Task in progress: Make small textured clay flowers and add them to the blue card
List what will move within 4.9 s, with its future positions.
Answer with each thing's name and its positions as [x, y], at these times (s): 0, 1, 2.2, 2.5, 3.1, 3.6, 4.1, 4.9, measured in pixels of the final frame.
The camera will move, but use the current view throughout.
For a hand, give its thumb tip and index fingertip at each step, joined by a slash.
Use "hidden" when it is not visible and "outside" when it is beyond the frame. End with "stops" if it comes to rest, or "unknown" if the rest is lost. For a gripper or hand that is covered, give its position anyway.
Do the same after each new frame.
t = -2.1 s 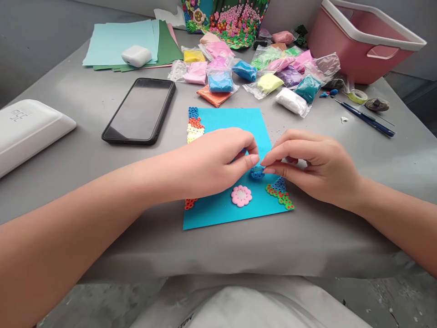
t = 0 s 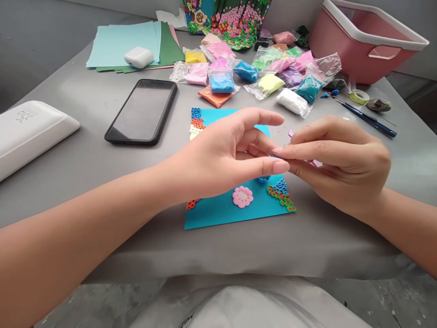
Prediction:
small lump of blue clay: [275, 156] [266, 137] hidden hidden hidden hidden hidden hidden
left hand: [289, 163]/[286, 124] [281, 131]/[275, 134] [283, 111]/[270, 137] [285, 112]/[268, 137] [276, 129]/[268, 135] [276, 139]/[271, 138] [264, 127]/[269, 135] [253, 119]/[262, 131]
right hand: [277, 162]/[272, 163] [322, 123]/[314, 142] [276, 184]/[276, 183] [274, 183]/[263, 183] [272, 181]/[260, 181] [266, 181]/[257, 178] [265, 186]/[257, 174] [266, 186]/[252, 168]

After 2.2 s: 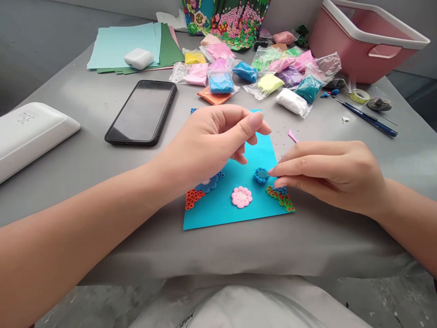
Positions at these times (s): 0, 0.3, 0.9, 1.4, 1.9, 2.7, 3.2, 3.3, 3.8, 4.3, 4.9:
dark blue clay flower: [261, 176] [260, 175] [259, 176] [259, 175] [261, 177] [263, 177] [272, 174] stops
small lump of blue clay: hidden hidden hidden hidden hidden hidden [253, 133] [258, 136] [268, 138] [279, 141] [240, 137]
left hand: [281, 111]/[269, 137] [283, 112]/[267, 137] [274, 129]/[267, 135] [274, 139]/[269, 138] [263, 128]/[267, 135] [252, 119]/[260, 131] [266, 137]/[271, 123] [272, 141]/[276, 120] [297, 161]/[293, 133] [288, 145]/[285, 143] [242, 133]/[258, 128]
right hand: [275, 185]/[274, 183] [273, 183]/[261, 183] [271, 181]/[259, 181] [265, 181]/[255, 178] [264, 186]/[256, 174] [265, 186]/[251, 168] [273, 161]/[266, 149] [281, 148]/[270, 142] [285, 158]/[276, 166] [322, 123]/[313, 142] [275, 160]/[267, 160]

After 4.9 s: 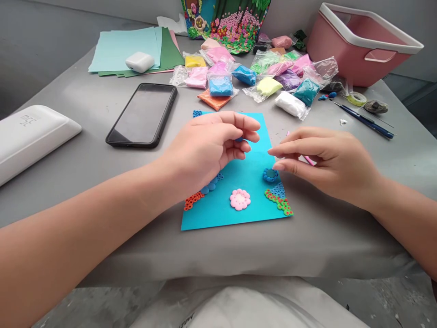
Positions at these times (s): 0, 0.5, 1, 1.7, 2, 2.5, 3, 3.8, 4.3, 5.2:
dark blue clay flower: [270, 175] [285, 155] [273, 139] [273, 160] [271, 160] [273, 158] [268, 152] [269, 156] [270, 159] [270, 162]
pink sculpting tool: [307, 159] [307, 159] [307, 159] [307, 159] [307, 159] [307, 151] [307, 147] [362, 155] [364, 163] [362, 161]
small lump of blue clay: [240, 139] [238, 160] [234, 151] [242, 163] [243, 163] [238, 159] [234, 154] [234, 157] hidden hidden
left hand: [241, 135]/[257, 130] [293, 161]/[276, 155] [285, 155]/[282, 141] [283, 177]/[276, 163] [282, 176]/[275, 166] [273, 168]/[275, 159] [275, 163]/[273, 150] [275, 165]/[273, 156] [272, 166]/[273, 158] [265, 169]/[273, 161]
right hand: [273, 162]/[266, 161] [275, 168]/[277, 160] [296, 146]/[289, 138] [283, 164]/[272, 167] [282, 162]/[267, 163] [281, 151]/[279, 143] [313, 157]/[312, 155] [315, 158]/[296, 170] [306, 163]/[292, 173] [305, 169]/[300, 170]

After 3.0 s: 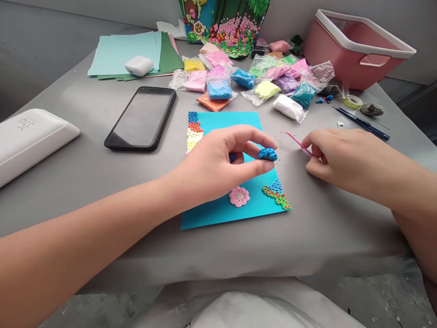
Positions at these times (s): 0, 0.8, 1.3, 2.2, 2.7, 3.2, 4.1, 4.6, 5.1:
dark blue clay flower: [267, 155] [268, 159] [269, 162] [269, 165] [269, 164] [270, 166] [270, 167] stops
pink sculpting tool: [305, 149] [359, 158] [361, 165] [358, 164] [359, 162] [361, 168] [359, 166] [360, 168] [361, 172]
left hand: [274, 166]/[272, 153] [274, 168]/[271, 159] [271, 169]/[272, 161] [264, 172]/[272, 164] [268, 170]/[275, 162] [270, 170]/[276, 164] [267, 172]/[271, 166] [266, 173]/[269, 166] [265, 174]/[268, 169]
right hand: [311, 160]/[310, 158] [313, 162]/[295, 173] [305, 166]/[291, 176] [304, 173]/[299, 173] [303, 171]/[298, 178] [299, 173]/[293, 182] [304, 172]/[296, 183] [302, 172]/[297, 184] [302, 174]/[292, 185]

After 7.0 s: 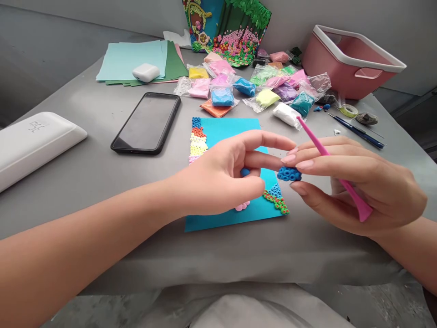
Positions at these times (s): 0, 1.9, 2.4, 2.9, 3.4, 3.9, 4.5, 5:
dark blue clay flower: [289, 174] [280, 173] [259, 179] stops
pink sculpting tool: [335, 169] hidden [353, 159] [358, 154] [330, 169] [327, 161] [325, 163] [309, 172]
small lump of blue clay: [245, 171] [241, 168] hidden hidden hidden [269, 152] [246, 132] [232, 126]
left hand: [270, 193]/[295, 153] [283, 187]/[287, 170] [262, 182]/[263, 176] [255, 147]/[271, 134] [283, 156]/[275, 133] [276, 155]/[280, 143] [271, 135]/[260, 130] [267, 119]/[254, 124]

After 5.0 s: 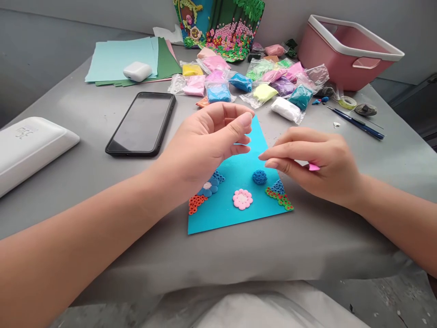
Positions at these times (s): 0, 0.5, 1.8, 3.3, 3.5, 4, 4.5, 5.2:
pink sculpting tool: [313, 167] [306, 170] [310, 153] [303, 164] [298, 164] [320, 159] [326, 167] [347, 145]
small lump of blue clay: [231, 122] [216, 116] [248, 141] [251, 145] [251, 146] [251, 146] hidden hidden
left hand: [267, 113]/[254, 119] [231, 83]/[223, 124] [254, 182]/[247, 156] [257, 186]/[251, 160] [256, 187]/[250, 160] [256, 188]/[249, 162] [278, 150]/[276, 154] [275, 141]/[273, 143]
right hand: [266, 162]/[259, 166] [264, 166]/[253, 176] [303, 144]/[259, 156] [309, 139]/[283, 181] [299, 142]/[281, 182] [345, 131]/[295, 169] [268, 156]/[257, 152] [309, 124]/[307, 140]

